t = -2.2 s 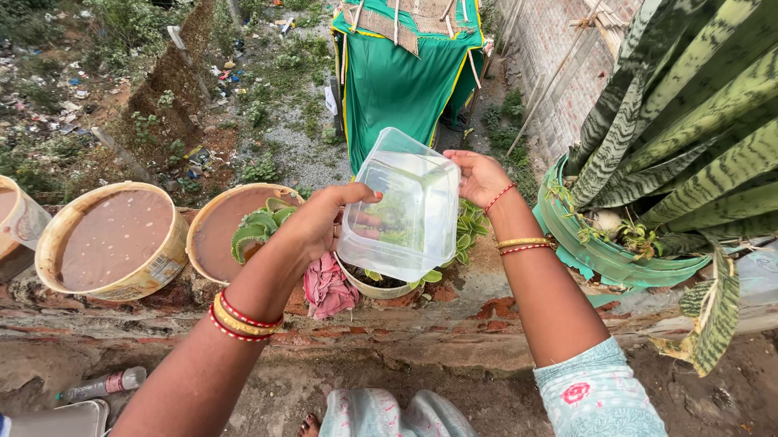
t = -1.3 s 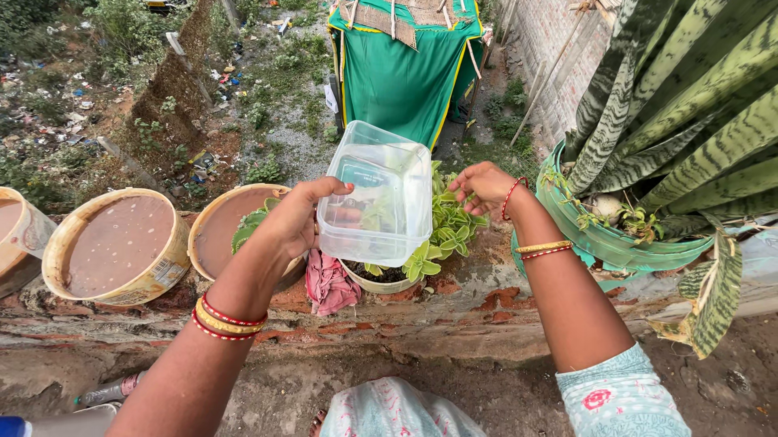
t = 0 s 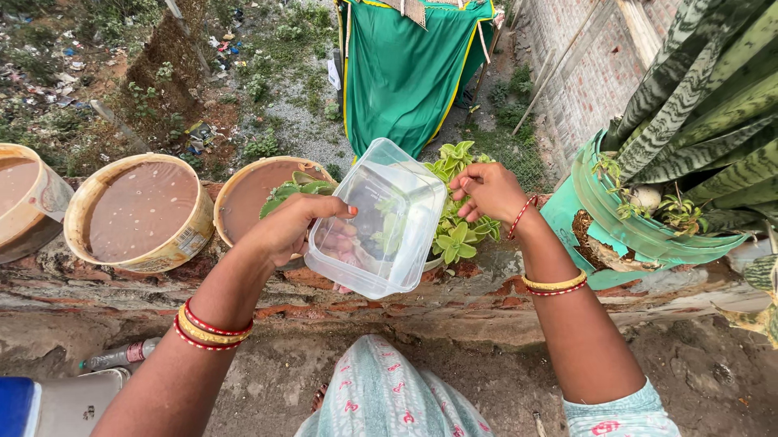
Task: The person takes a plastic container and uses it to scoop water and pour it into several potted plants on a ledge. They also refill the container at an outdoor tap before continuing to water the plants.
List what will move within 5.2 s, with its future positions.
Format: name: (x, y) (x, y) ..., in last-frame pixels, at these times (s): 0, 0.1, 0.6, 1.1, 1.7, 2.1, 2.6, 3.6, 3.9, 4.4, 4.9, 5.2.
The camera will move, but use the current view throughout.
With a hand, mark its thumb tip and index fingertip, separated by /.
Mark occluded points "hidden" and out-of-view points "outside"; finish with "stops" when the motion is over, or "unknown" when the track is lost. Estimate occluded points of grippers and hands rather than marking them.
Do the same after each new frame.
clear rectangular plastic container: (377, 218) (380, 220) (370, 218) (349, 224) (337, 225) (326, 220) (354, 205) (335, 185) (376, 158) (354, 153) (379, 140) (411, 136)
left hand: (344, 209)/(354, 216) (346, 207)/(358, 214) (332, 201)/(349, 209) (314, 213)/(331, 219) (315, 210)/(321, 218) (302, 205)/(317, 215) (341, 192)/(341, 204) (315, 170)/(324, 177) (369, 147)/(349, 157) (348, 128)/(341, 147) (380, 120)/(366, 138) (420, 121)/(376, 130)
right hand: (463, 180)/(453, 188) (452, 186)/(445, 189) (452, 183)/(452, 200) (479, 211)/(473, 206) (428, 197)/(420, 191) (408, 205)/(402, 206) (425, 197)/(419, 190) (410, 170)/(407, 164) (423, 163)/(416, 163) (433, 159)/(425, 151) (449, 159)/(446, 157) (454, 145)/(460, 159)

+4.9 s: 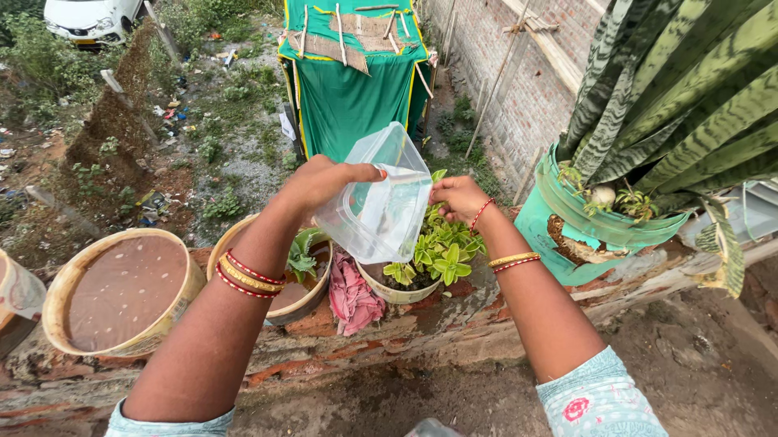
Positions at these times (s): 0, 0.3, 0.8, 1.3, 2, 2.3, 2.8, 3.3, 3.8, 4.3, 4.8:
clear rectangular plastic container: (374, 194) (404, 186) (426, 171) (423, 140) (403, 105) (425, 94) (410, 91) (438, 100) (429, 109) (362, 151) (344, 197)
left hand: (376, 178)/(360, 193) (412, 173)/(369, 184) (430, 155)/(395, 175) (449, 127)/(389, 128) (419, 106)/(373, 111) (436, 113)/(384, 79) (411, 102)/(383, 101) (432, 136)/(390, 87) (418, 166)/(383, 96) (365, 171)/(333, 161) (334, 210)/(326, 207)
right hand: (432, 198)/(429, 196) (434, 183)/(442, 196) (451, 187)/(436, 173) (413, 166)/(408, 166) (421, 161)/(415, 162) (427, 182)/(413, 177) (450, 165)/(444, 156) (428, 178)/(425, 191) (410, 220)/(414, 232) (425, 233)/(429, 247) (447, 190)/(442, 191)

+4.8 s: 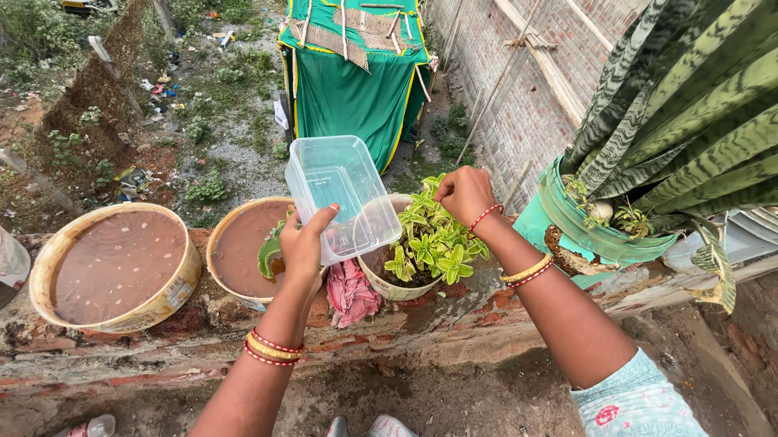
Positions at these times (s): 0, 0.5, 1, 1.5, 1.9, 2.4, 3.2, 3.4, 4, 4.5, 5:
clear rectangular plastic container: (342, 198) (337, 254) (343, 307) outside outside outside hidden hidden hidden hidden hidden
left hand: (331, 210)/(322, 206) (320, 265)/(315, 257) (313, 341)/(315, 305) outside outside outside unknown
right hand: (445, 196)/(439, 196) (426, 242)/(426, 223) (378, 349)/(391, 301) outside outside outside unknown

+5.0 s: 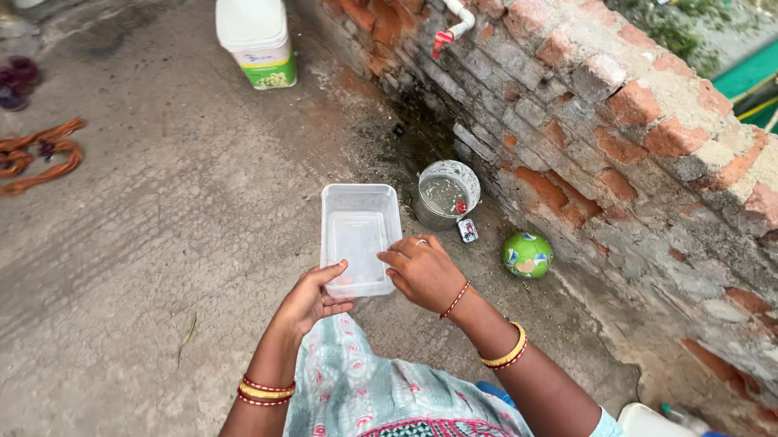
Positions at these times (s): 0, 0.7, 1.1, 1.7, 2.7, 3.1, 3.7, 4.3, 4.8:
clear rectangular plastic container: (361, 240) (427, 157) (427, 162) (421, 156) (414, 152) (416, 151) (419, 132) (418, 138) (412, 145)
left hand: (343, 267)/(348, 273) (413, 178)/(415, 189) (413, 174)/(414, 175) (393, 163)/(405, 156) (385, 156)/(398, 153) (386, 154)/(397, 152) (386, 149)/(398, 149) (384, 146)/(398, 147) (379, 142)/(394, 142)
right hand: (392, 280)/(382, 262) (430, 161)/(440, 149) (445, 113)/(456, 120) (434, 113)/(436, 130) (440, 103)/(434, 125) (442, 96)/(439, 118) (432, 116)/(429, 134) (418, 145)/(439, 154) (407, 161)/(418, 155)

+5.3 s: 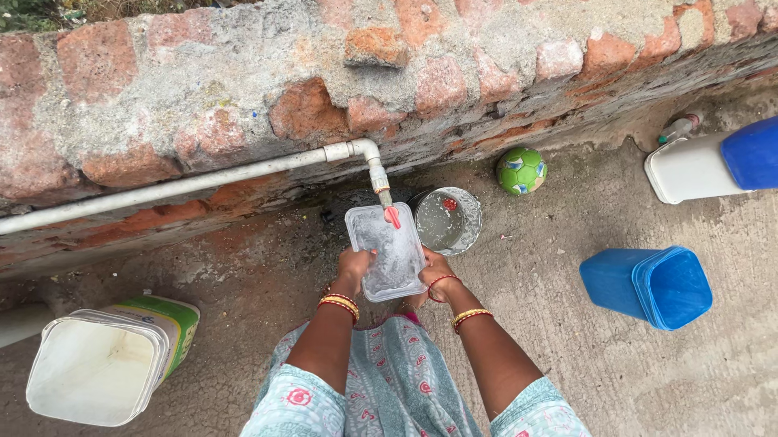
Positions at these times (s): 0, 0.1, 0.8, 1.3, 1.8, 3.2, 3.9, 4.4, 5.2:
clear rectangular plastic container: (387, 250) (390, 251) (386, 249) (387, 257) (383, 268) (457, 274) (770, 408) outside outside
left hand: (378, 254)/(374, 250) (373, 258)/(373, 248) (374, 264)/(373, 250) (369, 272)/(367, 258) (367, 285)/(363, 268) (433, 283)/(437, 263) (682, 375)/(683, 358) outside outside
right hand: (421, 279)/(409, 247) (420, 278)/(409, 249) (397, 234)/(403, 228) (391, 237)/(392, 227) (407, 223)/(412, 224) (465, 310)/(468, 284) outside outside outside

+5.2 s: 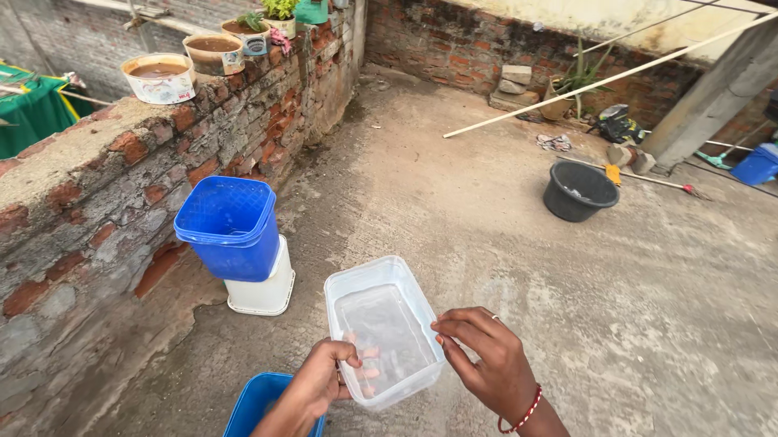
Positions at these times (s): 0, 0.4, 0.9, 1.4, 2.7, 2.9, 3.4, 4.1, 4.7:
clear rectangular plastic container: (383, 330) (402, 236) (397, 147) (383, 90) (350, 1) outside outside outside outside
left hand: (354, 359)/(363, 347) (382, 261)/(387, 261) (384, 166)/(388, 168) (374, 109)/(377, 110) (343, 15)/(343, 20) (337, 4)/(339, 11) outside outside/(332, 4) outside
right hand: (441, 340)/(437, 329) (407, 252)/(395, 235) (393, 156)/(399, 156) (385, 94)/(385, 93) (366, 9)/outside (363, 8)/outside outside (351, 2)/outside outside

